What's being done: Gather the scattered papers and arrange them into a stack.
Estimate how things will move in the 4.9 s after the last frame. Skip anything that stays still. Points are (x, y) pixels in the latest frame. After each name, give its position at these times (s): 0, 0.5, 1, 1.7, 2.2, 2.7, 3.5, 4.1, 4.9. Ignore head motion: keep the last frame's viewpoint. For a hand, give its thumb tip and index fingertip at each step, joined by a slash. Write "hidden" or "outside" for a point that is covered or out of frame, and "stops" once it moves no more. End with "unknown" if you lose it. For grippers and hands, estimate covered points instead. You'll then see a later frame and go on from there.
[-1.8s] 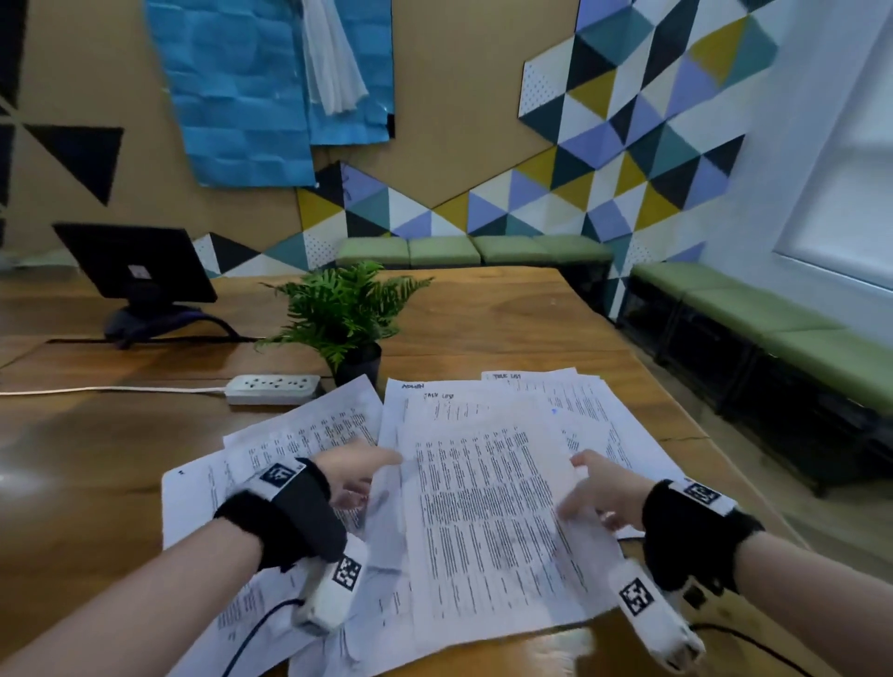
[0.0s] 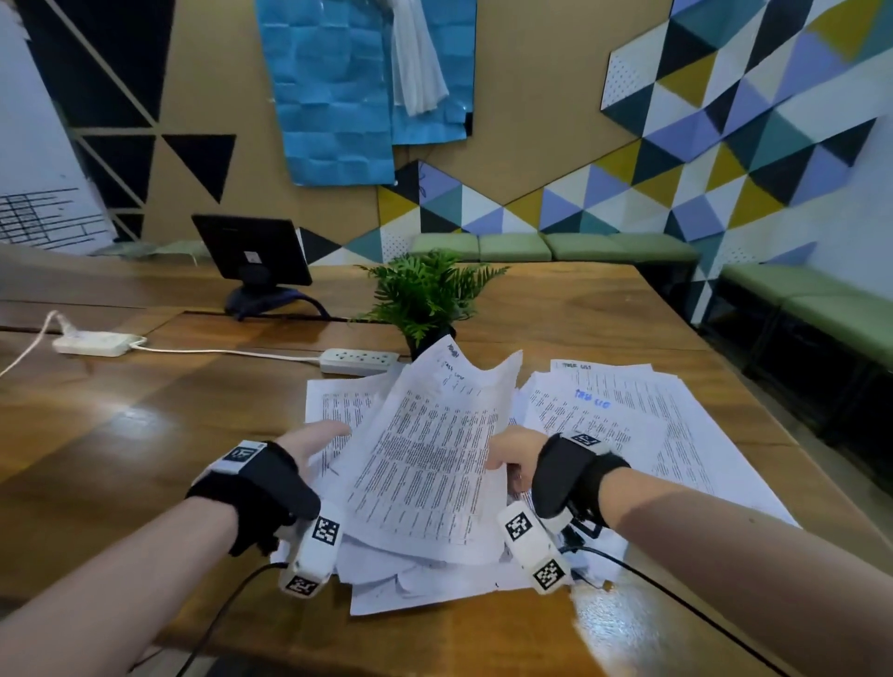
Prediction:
stack of printed white papers: (423, 463) (418, 517) (520, 497) (494, 477) (605, 478) (612, 488) (455, 501) (443, 480) (635, 472)
left hand: (352, 441)/(338, 440) (374, 460)/(360, 433) (417, 450)/(371, 434) (429, 456)/(383, 431) (543, 430)/(528, 421) (543, 440)/(526, 433) (371, 460)/(346, 458) (391, 445)/(409, 397) (569, 429)/(545, 424)

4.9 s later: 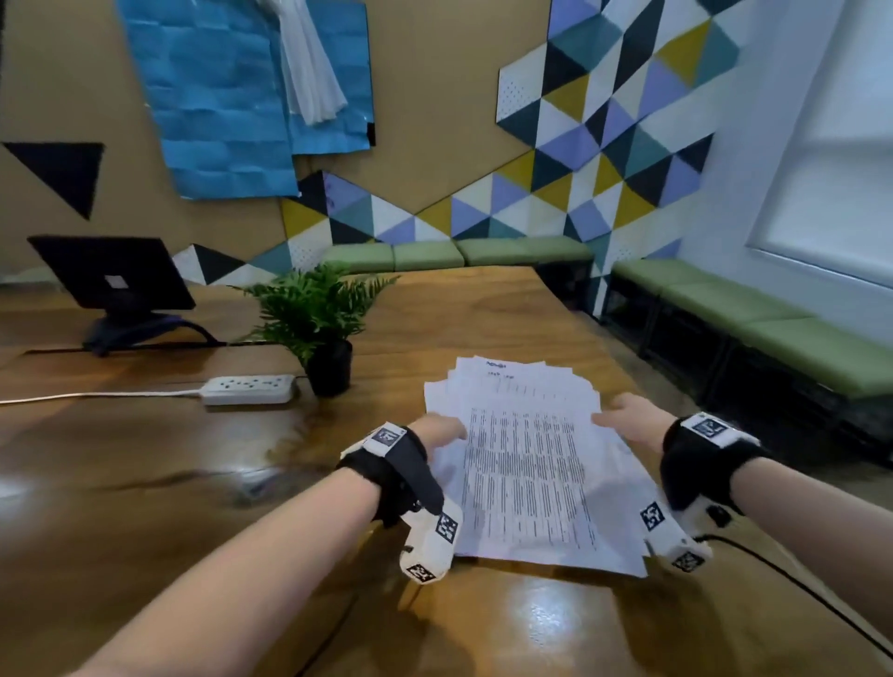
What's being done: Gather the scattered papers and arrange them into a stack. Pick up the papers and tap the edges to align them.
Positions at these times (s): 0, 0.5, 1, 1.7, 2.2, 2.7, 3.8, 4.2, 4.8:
stack of printed white papers: (527, 465) (539, 474) (518, 471) (438, 306) (418, 362) (411, 364) (441, 385) (425, 379) (424, 410)
left hand: (464, 432)/(445, 430) (476, 434)/(459, 441) (461, 431)/(436, 425) (357, 330)/(352, 304) (357, 361)/(337, 333) (341, 347)/(325, 328) (325, 327)/(318, 322) (320, 353)/(324, 331) (353, 345)/(324, 272)
right hand: (588, 419)/(608, 415) (601, 443)/(605, 444) (586, 467)/(553, 431) (499, 352)/(491, 321) (478, 338)/(487, 330) (477, 333)/(485, 312) (530, 372)/(524, 346) (519, 361)/(510, 333) (495, 350)/(513, 269)

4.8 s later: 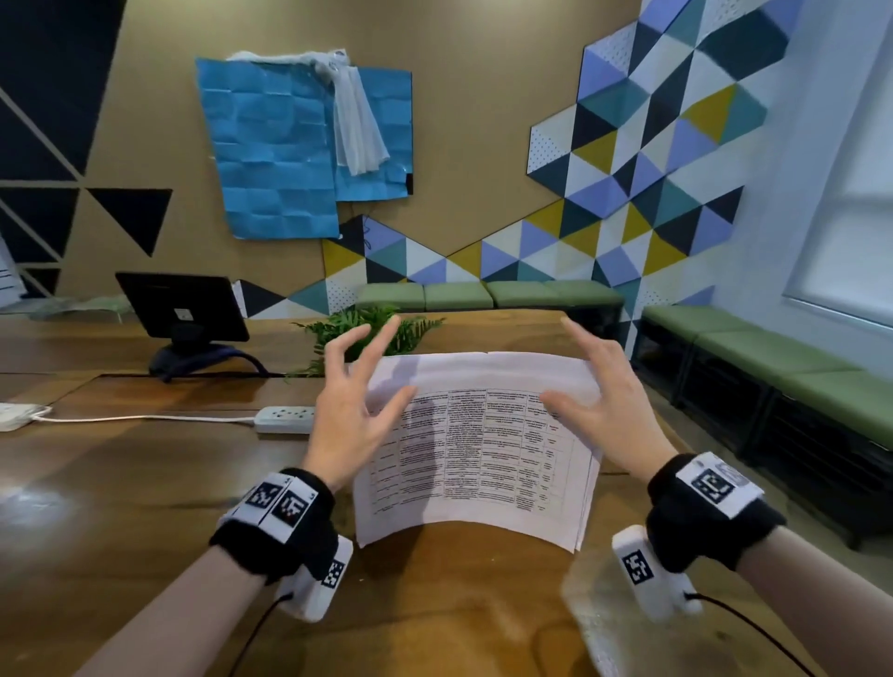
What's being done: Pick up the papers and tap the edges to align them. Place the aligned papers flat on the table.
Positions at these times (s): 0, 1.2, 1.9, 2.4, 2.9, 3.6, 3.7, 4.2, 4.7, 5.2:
stack of printed white papers: (477, 447) (487, 453) (477, 434) (468, 427) (468, 429) (467, 426) (467, 426) (466, 425) (470, 437) (490, 531)
left hand: (413, 383)/(392, 316) (507, 398)/(511, 364) (414, 383)/(419, 360) (420, 387)/(380, 334) (406, 362)/(420, 308) (400, 345)/(375, 292) (400, 345)/(392, 291) (394, 374)/(375, 337) (398, 431)/(406, 413) (421, 515)/(406, 506)
right hand: (545, 393)/(563, 318) (569, 396)/(567, 349) (540, 419)/(524, 389) (527, 376)/(549, 344) (545, 351)/(527, 306) (541, 343)/(564, 287) (543, 342)/(537, 288) (543, 355)/(557, 319) (548, 440)/(532, 423) (565, 525)/(571, 514)

